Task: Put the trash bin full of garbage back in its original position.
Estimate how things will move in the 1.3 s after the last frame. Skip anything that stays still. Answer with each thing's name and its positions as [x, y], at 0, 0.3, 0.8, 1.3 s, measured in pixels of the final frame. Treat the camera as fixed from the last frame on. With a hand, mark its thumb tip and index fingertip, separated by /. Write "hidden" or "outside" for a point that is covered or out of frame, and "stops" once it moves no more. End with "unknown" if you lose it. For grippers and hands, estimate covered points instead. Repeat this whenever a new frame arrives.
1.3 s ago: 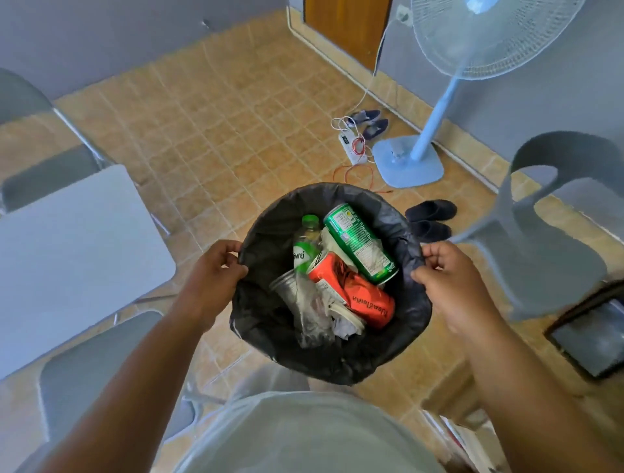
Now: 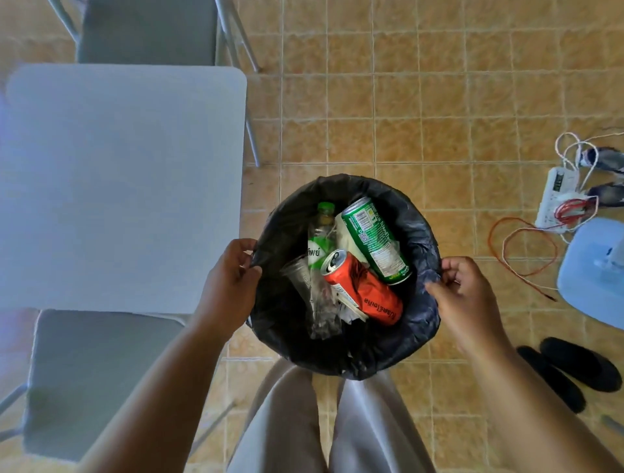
black-lined trash bin full of garbage: [344, 276] [342, 255] [323, 238] [317, 235]
left hand: [255, 269]/[261, 249] [278, 254]/[282, 239] [276, 243]/[279, 233] [274, 244]/[272, 231]
right hand: [425, 281]/[435, 267] [395, 261]/[400, 250] [365, 239]/[367, 231] [357, 235]/[359, 226]

